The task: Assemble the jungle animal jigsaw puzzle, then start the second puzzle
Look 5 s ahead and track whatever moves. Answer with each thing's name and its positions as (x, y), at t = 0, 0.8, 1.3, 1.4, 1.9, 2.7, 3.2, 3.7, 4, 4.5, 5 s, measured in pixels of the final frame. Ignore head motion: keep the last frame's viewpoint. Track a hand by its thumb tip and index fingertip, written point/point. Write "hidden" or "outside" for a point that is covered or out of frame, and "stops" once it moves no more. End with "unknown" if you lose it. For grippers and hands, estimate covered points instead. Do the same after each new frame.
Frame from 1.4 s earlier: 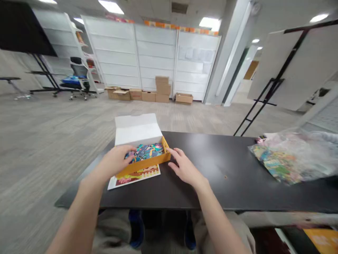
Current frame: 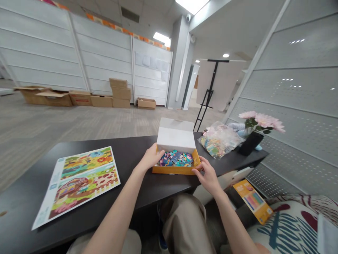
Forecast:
orange puzzle box with white lid: (176, 155) (178, 156) (178, 156) (178, 156) (178, 156) (198, 143) (206, 143) (199, 143) stops
clear plastic puzzle bag: (218, 140) (200, 131) (186, 125) (183, 123) (135, 139) (130, 137) (140, 149) (126, 152) (117, 161) (118, 166) (120, 169)
left hand: (163, 151)/(163, 146) (156, 172)/(158, 158) (148, 158)/(146, 147) (145, 158)/(142, 143) (127, 152)/(122, 143) (125, 148)/(118, 142) (134, 157)/(131, 147) (115, 151)/(106, 142) (108, 150)/(95, 143) (101, 157)/(91, 152) (109, 163)/(99, 160)

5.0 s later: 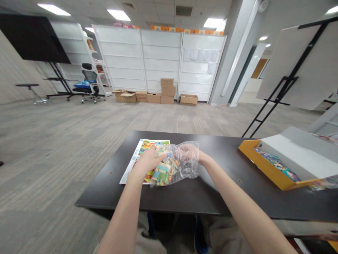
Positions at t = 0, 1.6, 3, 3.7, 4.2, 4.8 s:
clear plastic puzzle bag: (174, 164) (180, 165) (184, 162) (173, 158) stops
cream and blue puzzle pieces: hidden hidden hidden (186, 149) (197, 147) (215, 155)
left hand: (165, 155)/(157, 150) (167, 152)/(162, 157) (168, 152)/(164, 157) (156, 151)/(153, 155) (153, 152)/(150, 157) (156, 152)/(151, 157)

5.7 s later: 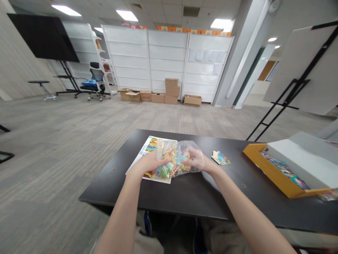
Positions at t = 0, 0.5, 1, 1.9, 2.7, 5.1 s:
clear plastic puzzle bag: (178, 159) (176, 158) (174, 157) (174, 162) (180, 162) (181, 166)
handful of blue, green and orange puzzle pieces: (185, 159) (209, 148) (203, 156) stops
handful of green and teal puzzle pieces: hidden hidden hidden (163, 170) hidden (216, 170)
left hand: (170, 160)/(164, 160) (165, 160)/(158, 160) (163, 160)/(158, 158) (159, 158)/(157, 164) (163, 155)/(162, 161) (163, 152)/(160, 161)
right hand: (183, 162)/(184, 157) (209, 148)/(211, 144) (204, 155)/(204, 150) (173, 164)/(172, 164) unknown

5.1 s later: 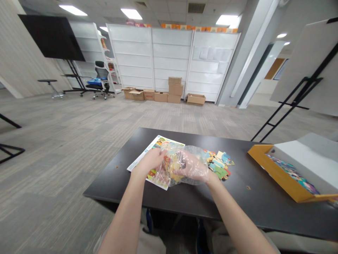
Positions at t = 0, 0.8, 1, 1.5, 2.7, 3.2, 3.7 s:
clear plastic puzzle bag: (183, 166) (179, 165) (179, 165) (176, 165) (171, 165) (173, 162) (168, 157)
yellow puzzle piece: (175, 166) (176, 168) (176, 168) (173, 168) (203, 172) stops
left hand: (165, 151)/(162, 160) (162, 154)/(162, 160) (162, 154)/(161, 160) (160, 154)/(159, 159) (155, 151)/(153, 157) (155, 152)/(155, 158) (149, 147)/(149, 154)
right hand: (176, 170)/(175, 158) (177, 172)/(175, 165) (178, 172)/(176, 165) (174, 173)/(170, 168) (195, 160)/(192, 162) (165, 160)/(166, 159) (183, 157)/(183, 155)

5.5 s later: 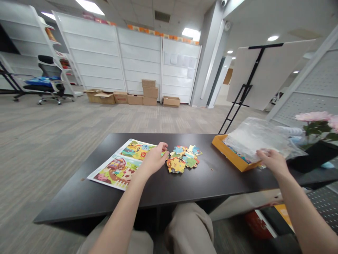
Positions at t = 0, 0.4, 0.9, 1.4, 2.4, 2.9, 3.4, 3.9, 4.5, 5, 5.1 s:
cream and blue puzzle pieces: (194, 150) (194, 150) (194, 150) hidden hidden (193, 148) (194, 143) (190, 142) stops
yellow puzzle piece: (177, 165) (178, 165) (178, 168) (183, 175) (183, 176) (180, 170) (183, 179) (183, 179) (182, 174) stops
teal, white and red puzzle piece: hidden hidden hidden hidden hidden hidden hidden hidden (193, 148) (202, 144) (202, 146)
left hand: (168, 152)/(168, 148) (180, 173)/(177, 158) (180, 178)/(177, 161) (188, 190)/(183, 166) (186, 190)/(182, 168) (184, 181)/(179, 163) (188, 192)/(181, 174) (188, 193)/(181, 174) (185, 187)/(179, 168) (177, 164)/(176, 156) (177, 164)/(176, 155)

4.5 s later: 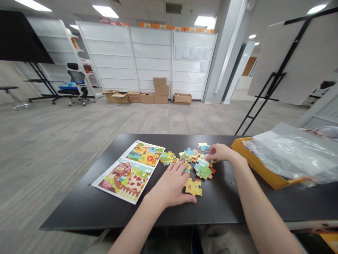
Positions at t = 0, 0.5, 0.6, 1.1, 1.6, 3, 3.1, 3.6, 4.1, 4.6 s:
teal, white and red puzzle piece: (208, 157) (220, 151) (220, 153) stops
grey and yellow puzzle piece: hidden hidden hidden (178, 170) (172, 178) (170, 192) stops
orange and yellow puzzle piece: hidden hidden hidden hidden hidden (184, 159) (181, 166) (174, 179) (171, 188) (161, 194)
left hand: (198, 205)/(190, 179) (188, 174)/(187, 164) (188, 174)/(186, 162) (180, 177)/(182, 162) (171, 189)/(174, 170) (165, 200)/(173, 187) (163, 200)/(171, 185) (165, 202)/(168, 172) (170, 204)/(172, 178) (157, 203)/(163, 188)
right hand: (206, 158)/(211, 155) (223, 147)/(223, 148) (224, 149)/(224, 150) (211, 145)/(212, 146) (202, 147)/(203, 149) (186, 159)/(189, 155) (184, 164)/(187, 160) (176, 179)/(179, 172) (175, 182)/(174, 170) (181, 184)/(178, 171)

